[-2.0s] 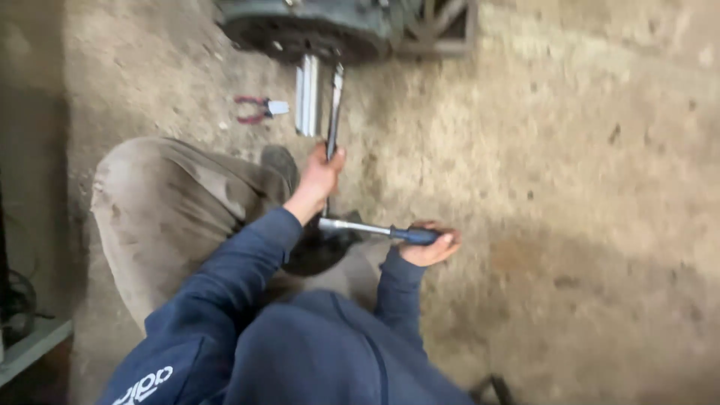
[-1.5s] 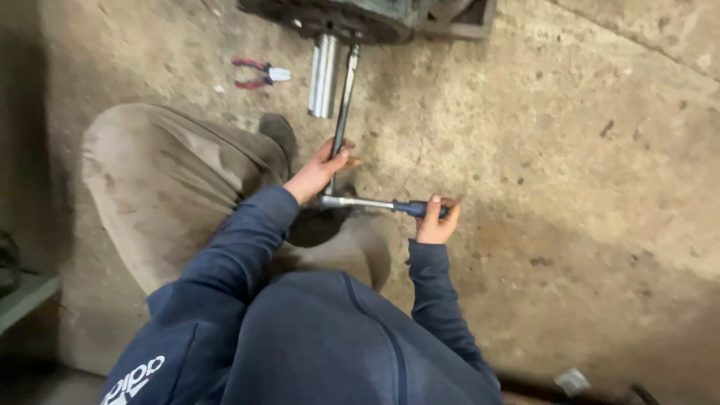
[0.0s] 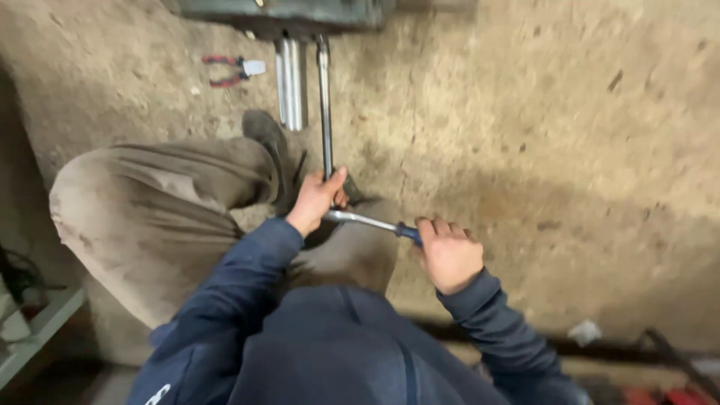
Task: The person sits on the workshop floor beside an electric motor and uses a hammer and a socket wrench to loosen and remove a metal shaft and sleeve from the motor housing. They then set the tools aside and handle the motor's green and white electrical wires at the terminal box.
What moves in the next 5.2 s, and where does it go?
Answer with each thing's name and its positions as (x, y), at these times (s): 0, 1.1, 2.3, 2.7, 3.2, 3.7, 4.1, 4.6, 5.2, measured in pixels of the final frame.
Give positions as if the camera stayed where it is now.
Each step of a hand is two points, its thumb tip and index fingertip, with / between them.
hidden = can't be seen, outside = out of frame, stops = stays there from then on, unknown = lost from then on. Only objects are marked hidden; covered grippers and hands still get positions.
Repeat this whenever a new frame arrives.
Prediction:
ratchet socket wrench with long extension and blue handle: (330, 186) (328, 195) (297, 207) (276, 188) (278, 191) (277, 195) (271, 198) (272, 196) (262, 205)
left hand: (342, 173)/(337, 192) (335, 175)/(335, 188) (308, 203)/(311, 214) (283, 175)/(290, 185) (288, 177)/(292, 187) (285, 177)/(292, 185) (281, 179)/(287, 190) (284, 173)/(290, 184) (283, 163)/(288, 179)
right hand: (416, 242)/(422, 227) (401, 224)/(410, 213) (364, 236)/(371, 235) (346, 211)/(356, 216) (353, 217)/(360, 218) (356, 223)/(359, 222) (349, 232)/(351, 231) (348, 231)/(350, 230) (274, 271)/(263, 261)

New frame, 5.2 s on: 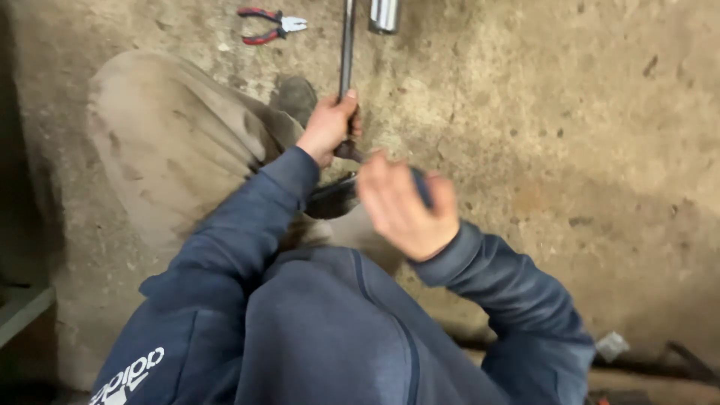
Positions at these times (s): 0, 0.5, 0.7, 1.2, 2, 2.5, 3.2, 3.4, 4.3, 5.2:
ratchet socket wrench with long extension and blue handle: (344, 119) (353, 105) (351, 108) (338, 114) (342, 120) (344, 121) (335, 115) (347, 108) (346, 117) (345, 119)
left hand: (354, 89)/(356, 111) (367, 97)/(364, 101) (367, 100)/(363, 101) (357, 87)/(355, 91) (357, 78)/(357, 90) (357, 80)/(356, 89) (350, 70)/(348, 72) (357, 74)/(354, 75) (357, 104)/(359, 118) (364, 94)/(357, 119)
right hand: (384, 179)/(374, 162) (341, 143)/(357, 118) (401, 146)/(410, 132) (347, 138)/(353, 131) (390, 145)/(400, 134) (358, 131)/(369, 125) (345, 127)/(346, 126) (418, 145)/(432, 142) (460, 158)/(477, 149) (450, 150)/(463, 136)

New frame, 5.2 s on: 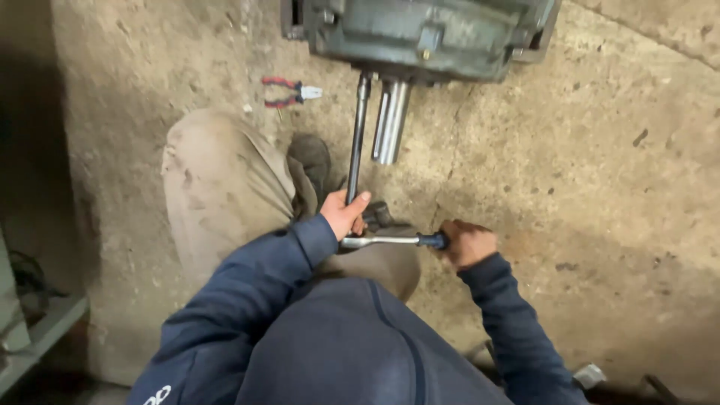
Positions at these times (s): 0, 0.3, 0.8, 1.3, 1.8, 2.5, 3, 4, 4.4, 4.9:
ratchet socket wrench with long extension and blue handle: (350, 209) (347, 204) (349, 195) (346, 198) (341, 196) (349, 189) (347, 192) (348, 204) (348, 215) (346, 220)
left hand: (367, 189)/(360, 206) (365, 183)/(357, 200) (369, 180)/(360, 199) (365, 182)/(352, 195) (362, 179)/(353, 188) (366, 180)/(355, 189) (363, 182)/(349, 195) (360, 186)/(353, 199) (360, 198)/(355, 215) (360, 194)/(354, 215)
right hand: (435, 242)/(446, 233) (402, 217)/(412, 204) (439, 242)/(446, 232) (428, 236)/(435, 225) (389, 201)/(400, 191) (439, 238)/(447, 227) (419, 217)/(430, 210) (445, 247)/(449, 244) (444, 268)/(452, 265) (457, 286)/(465, 285)

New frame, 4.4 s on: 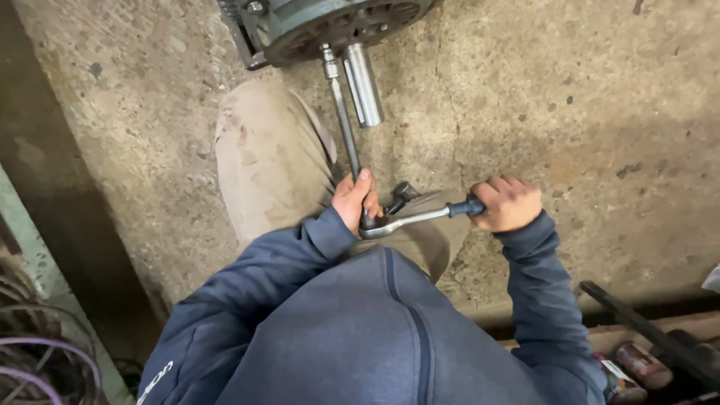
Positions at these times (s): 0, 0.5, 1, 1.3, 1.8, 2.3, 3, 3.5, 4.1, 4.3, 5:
ratchet socket wrench with long extension and blue handle: (361, 192) (357, 192) (357, 192) (362, 184) (368, 184) (364, 191) (371, 187) (366, 205) (394, 201) (408, 196) (410, 181)
left hand: (366, 173)/(369, 191) (361, 164)/(364, 187) (363, 162)/(361, 188) (360, 163)/(363, 190) (370, 169)/(366, 195) (377, 174)/(369, 200) (383, 182)/(362, 200) (388, 182)/(368, 197) (417, 191)/(394, 210) (432, 178)/(410, 197) (428, 160)/(410, 181)
right hand: (474, 204)/(479, 197) (490, 209)/(496, 203) (380, 201)/(375, 185) (476, 200)/(481, 184) (454, 202)/(457, 188) (453, 201)/(449, 184) (505, 150)/(489, 168) (423, 153)/(411, 163) (496, 169)/(488, 177) (533, 165)/(524, 173) (570, 151)/(566, 163)

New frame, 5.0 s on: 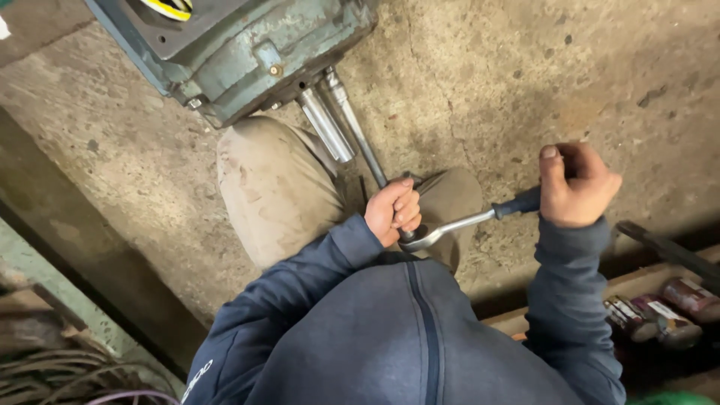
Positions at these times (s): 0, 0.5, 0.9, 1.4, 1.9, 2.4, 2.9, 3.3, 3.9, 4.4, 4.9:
ratchet socket wrench with long extension and blue handle: (394, 207) (393, 202) (398, 199) (405, 197) (409, 195) (409, 201) (406, 197) (426, 220) (397, 183) (396, 182) (403, 184)
left hand: (408, 179)/(395, 204) (406, 177)/(394, 200) (409, 170)/(400, 195) (413, 169)/(404, 195) (415, 165)/(405, 191) (412, 177)/(401, 201) (414, 168)/(406, 189) (423, 188)/(413, 211) (389, 155)/(383, 175) (389, 155)/(384, 174) (387, 158)/(381, 180)
right hand: (549, 148)/(550, 157) (557, 160)/(559, 169) (525, 258)/(532, 255) (520, 306)/(523, 305) (487, 324)/(499, 315) (645, 190)/(644, 177) (547, 125)/(542, 107) (622, 204)/(620, 195) (561, 163)/(561, 156) (558, 162)/(562, 155) (466, 305)/(463, 291)

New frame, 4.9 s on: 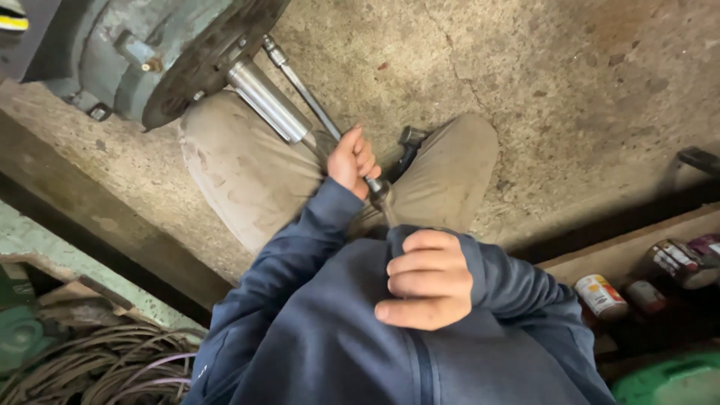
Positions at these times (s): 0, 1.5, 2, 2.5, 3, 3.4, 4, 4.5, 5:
ratchet socket wrench with long extension and blue handle: (358, 160) (365, 159) (343, 186) (411, 233) (395, 225) (386, 216) (412, 219) (430, 214) (427, 155)
steel-headed hammer with black handle: (408, 149) (408, 149) (408, 149) (408, 149) (408, 149) (408, 149) (417, 150) (416, 148) (407, 163)
thin dark metal punch rod: (362, 152) (362, 152) (362, 152) (362, 152) (362, 152) (366, 144) (415, 120) (460, 99) (419, 110)
left hand: (357, 124)/(353, 149) (363, 119)/(365, 133) (370, 132)/(374, 137) (435, 202)/(436, 204) (411, 219)/(413, 225) (410, 221)/(407, 228) (436, 225)/(431, 238) (447, 223)/(443, 227) (441, 170)/(434, 157)
right hand: (405, 306)/(400, 291) (560, 110)/(558, 89) (426, 271)/(433, 248) (579, 308)/(578, 271) (398, 141)/(401, 135) (364, 144)/(370, 138) (406, 162)/(401, 158) (427, 128)/(430, 127) (432, 128)/(416, 132)

